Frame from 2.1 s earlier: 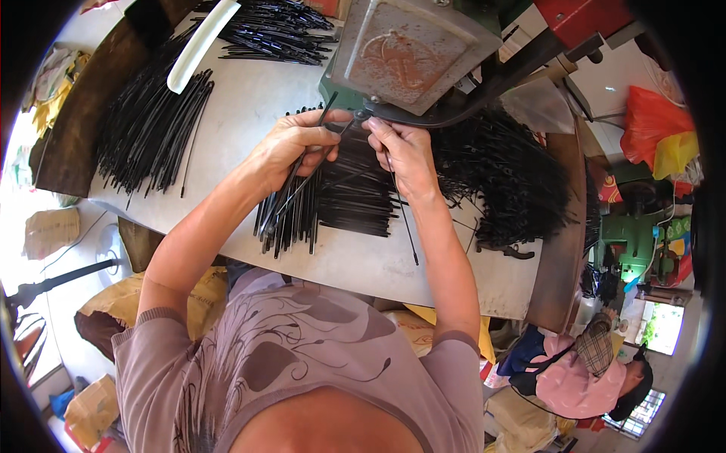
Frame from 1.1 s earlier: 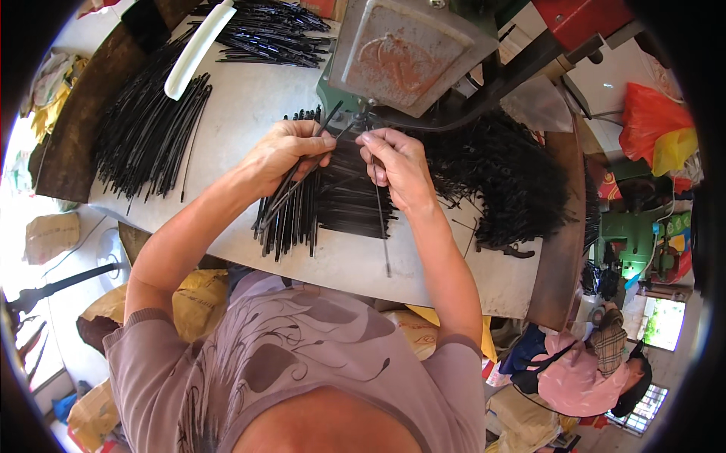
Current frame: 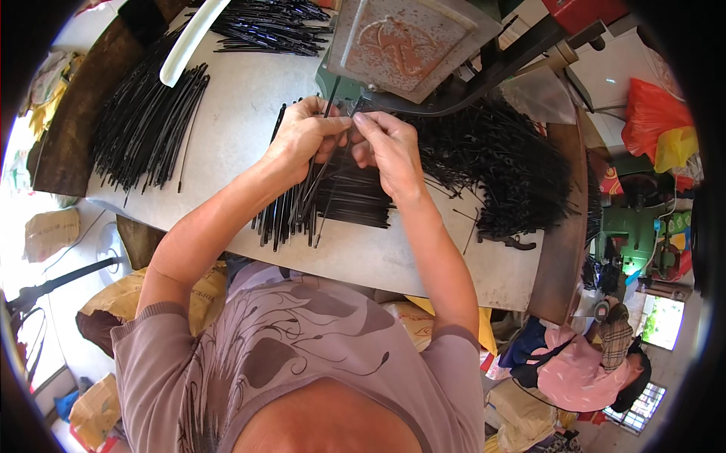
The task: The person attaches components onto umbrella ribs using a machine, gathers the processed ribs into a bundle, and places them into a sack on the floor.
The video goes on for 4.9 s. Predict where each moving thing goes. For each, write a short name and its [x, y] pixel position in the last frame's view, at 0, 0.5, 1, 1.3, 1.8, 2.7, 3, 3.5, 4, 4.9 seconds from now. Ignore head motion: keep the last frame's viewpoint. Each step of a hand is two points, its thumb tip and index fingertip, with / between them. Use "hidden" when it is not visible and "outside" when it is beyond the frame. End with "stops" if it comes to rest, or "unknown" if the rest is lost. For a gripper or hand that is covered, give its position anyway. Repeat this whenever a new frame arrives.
black umbrella rib assembly: [318, 168] [320, 166] [294, 159] [181, 135] hidden hidden hidden hidden hidden hidden
short black rib strut: hidden hidden hidden hidden hidden [308, 102] [305, 126] [336, 107] [339, 105] [406, 161]
left hand: [348, 119]/[336, 117] [348, 120]/[337, 115] [327, 113]/[319, 110] [208, 113]/[207, 91] [341, 158]/[340, 151] [307, 112]/[312, 107] [317, 129]/[324, 126] [332, 114]/[339, 105] [335, 111]/[339, 102] [374, 162]/[375, 168]
right hand: [363, 115]/[353, 125] [363, 112]/[356, 122] [449, 147]/[444, 147] [456, 176]/[453, 169] [426, 173]/[424, 168] [391, 123]/[387, 126] [394, 114]/[391, 112] [392, 111]/[392, 109] [390, 109]/[391, 108] [402, 149]/[401, 146]

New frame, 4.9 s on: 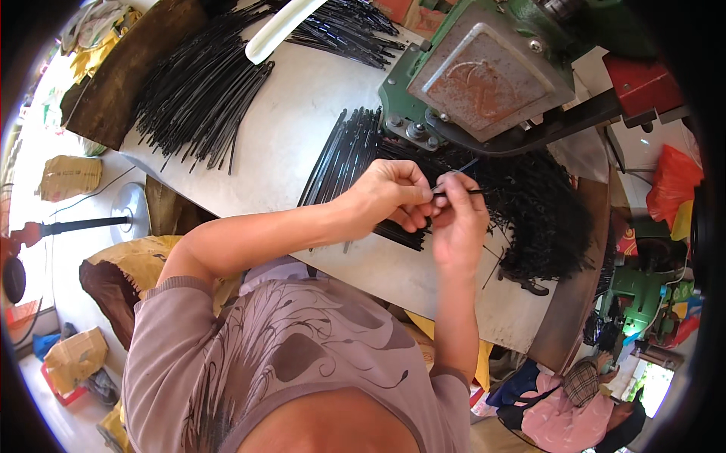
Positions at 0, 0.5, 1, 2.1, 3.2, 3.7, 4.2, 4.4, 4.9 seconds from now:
short black rib strut: [456, 193] [435, 197] [429, 180] hidden hidden hidden hidden hidden hidden
black umbrella rib assembly: hidden [333, 144] [368, 133] [371, 173] [419, 120] [415, 121] [410, 123] [412, 120] [361, 157]
left hand: [427, 187]/[426, 193] [350, 133]/[338, 132] [386, 135]/[396, 120] [382, 166]/[374, 176] [401, 106]/[403, 117] [402, 110]/[403, 121] [393, 110]/[396, 120] [389, 104]/[393, 109] [384, 121]/[382, 125]
right hand: [454, 181]/[453, 177] [441, 167]/[436, 182] [434, 143]/[432, 161] [407, 137]/[398, 146] [461, 138]/[452, 130] [460, 140]/[450, 133] [453, 141]/[446, 137] [470, 168]/[468, 163] [506, 224]/[506, 213]

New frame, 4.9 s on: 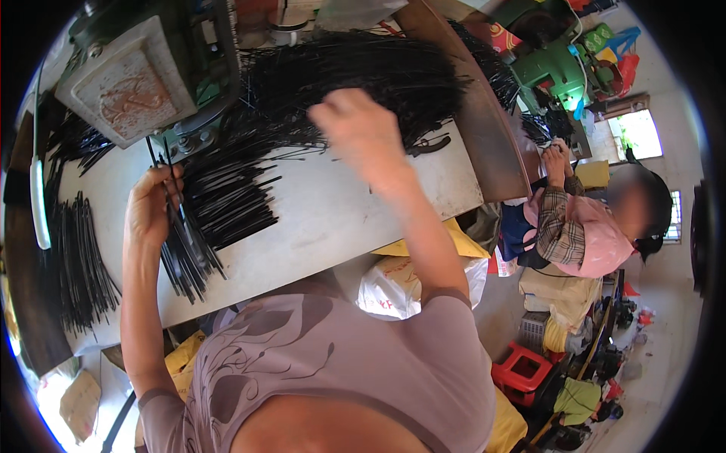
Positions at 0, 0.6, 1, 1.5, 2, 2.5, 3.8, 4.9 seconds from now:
black umbrella rib assembly: [176, 204] [179, 217] [186, 218] [188, 218] [185, 221] [191, 210] [140, 221] [106, 254]
thin black metal rod: hidden [259, 186] [260, 184] [260, 187] [249, 201] [225, 210] hidden hidden
left hand: [164, 164]/[167, 167] [178, 174]/[181, 156] [182, 169]/[185, 147] [184, 167]/[188, 147] [185, 171]/[184, 183] [188, 159]/[189, 171] [148, 193]/[145, 202] [220, 187]/[220, 177]
right hand: [330, 127]/[320, 119] [199, 142]/[201, 147] [198, 139]/[203, 150] [197, 139]/[199, 145] [204, 147]/[206, 157] [194, 142]/[200, 158] [293, 126]/[291, 128] [275, 125]/[273, 123]

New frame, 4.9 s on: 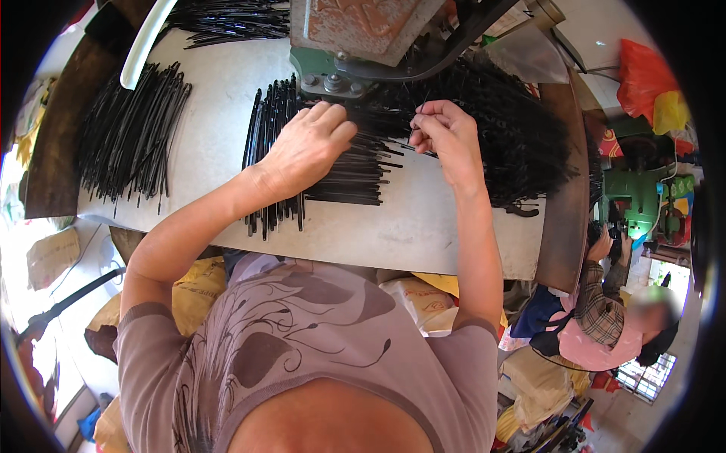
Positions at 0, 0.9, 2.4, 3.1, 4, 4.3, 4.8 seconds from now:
short black rib strut: [340, 122] [303, 87] [322, 84] [398, 133] [360, 129] [356, 120] [354, 121]
black umbrella rib assembly: hidden hidden hidden hidden [277, 104] [278, 108] [271, 117]
left hand: [339, 140]/[346, 131] [300, 90]/[299, 85] [312, 95]/[314, 86] [355, 136]/[356, 140] [296, 101]/[306, 79] [305, 100]/[315, 79] [303, 98]/[314, 78]
right hand: [421, 117]/[418, 113] [383, 86]/[380, 85] [372, 80]/[375, 82] [388, 114]/[386, 115] [356, 90]/[352, 105] [350, 81]/[348, 97] [349, 83]/[344, 99]

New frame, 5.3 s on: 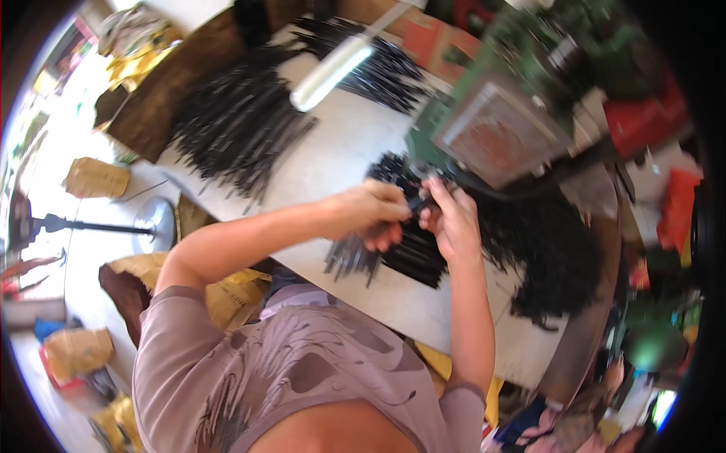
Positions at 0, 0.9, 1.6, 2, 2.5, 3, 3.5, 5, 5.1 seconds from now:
black umbrella rib assembly: [391, 221] [423, 222] [436, 170] [434, 165] [433, 164] [434, 161] [383, 220] [379, 214] [380, 214]
left hand: [408, 210]/[402, 221] [418, 221]/[411, 234] [425, 168]/[422, 180] [424, 152]/[423, 162] [422, 154]/[420, 163] [413, 148]/[416, 160] [421, 174]/[419, 178] [417, 189]/[426, 175] unknown
right hand: [435, 178]/[428, 185] [461, 209]/[449, 210] [476, 186]/[470, 181] [477, 187]/[471, 186] [475, 183]/[466, 178] [490, 221]/[490, 217] [514, 257]/[517, 246] [447, 180]/[442, 192] [447, 180]/[441, 190]

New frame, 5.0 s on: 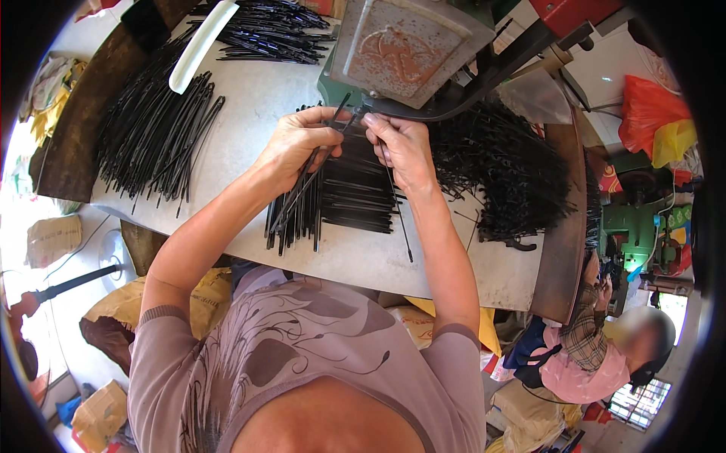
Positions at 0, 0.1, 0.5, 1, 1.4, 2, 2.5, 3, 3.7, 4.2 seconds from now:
black umbrella rib assembly: [309, 172] [309, 172] [309, 172] [306, 171] [320, 168] [320, 168] [316, 157] [135, 85] hidden hidden
thin black metal rod: [395, 195] [394, 195] [391, 195] [379, 197] [350, 191] [345, 189] hidden hidden hidden hidden
right hand: [372, 117]/[369, 131] [371, 117]/[368, 130] [368, 114]/[365, 124] [370, 131]/[364, 139] [364, 121]/[359, 131] [363, 119]/[357, 128] [354, 121]/[345, 126] [230, 131]/[245, 128] [195, 122]/[208, 122] [192, 30]/[201, 23]

